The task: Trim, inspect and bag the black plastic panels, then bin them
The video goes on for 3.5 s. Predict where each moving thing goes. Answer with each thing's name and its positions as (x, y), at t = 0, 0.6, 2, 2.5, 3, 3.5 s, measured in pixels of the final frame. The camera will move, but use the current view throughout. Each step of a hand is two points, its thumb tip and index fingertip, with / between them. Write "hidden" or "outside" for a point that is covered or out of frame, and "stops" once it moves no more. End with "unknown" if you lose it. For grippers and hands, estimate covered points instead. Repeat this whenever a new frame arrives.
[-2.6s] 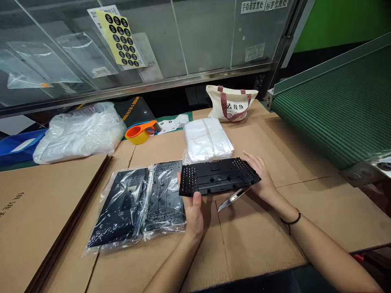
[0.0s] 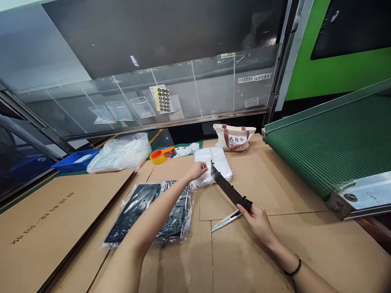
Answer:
black perforated plastic panel: (231, 189) (236, 185) (235, 187) (214, 205) (215, 207) (176, 208)
clear plastic bag: (212, 165) (207, 163) (215, 170) (205, 203) (213, 206) (178, 209)
left hand: (210, 164)/(207, 167) (201, 170)/(195, 171) (222, 181)/(221, 182) (232, 221)/(233, 224) (178, 236)/(179, 216) (162, 202)/(164, 192)
right hand: (238, 206)/(238, 213) (250, 198)/(246, 198) (240, 208)/(240, 208) (228, 230)/(228, 231) (223, 247)/(220, 242) (200, 230)/(204, 227)

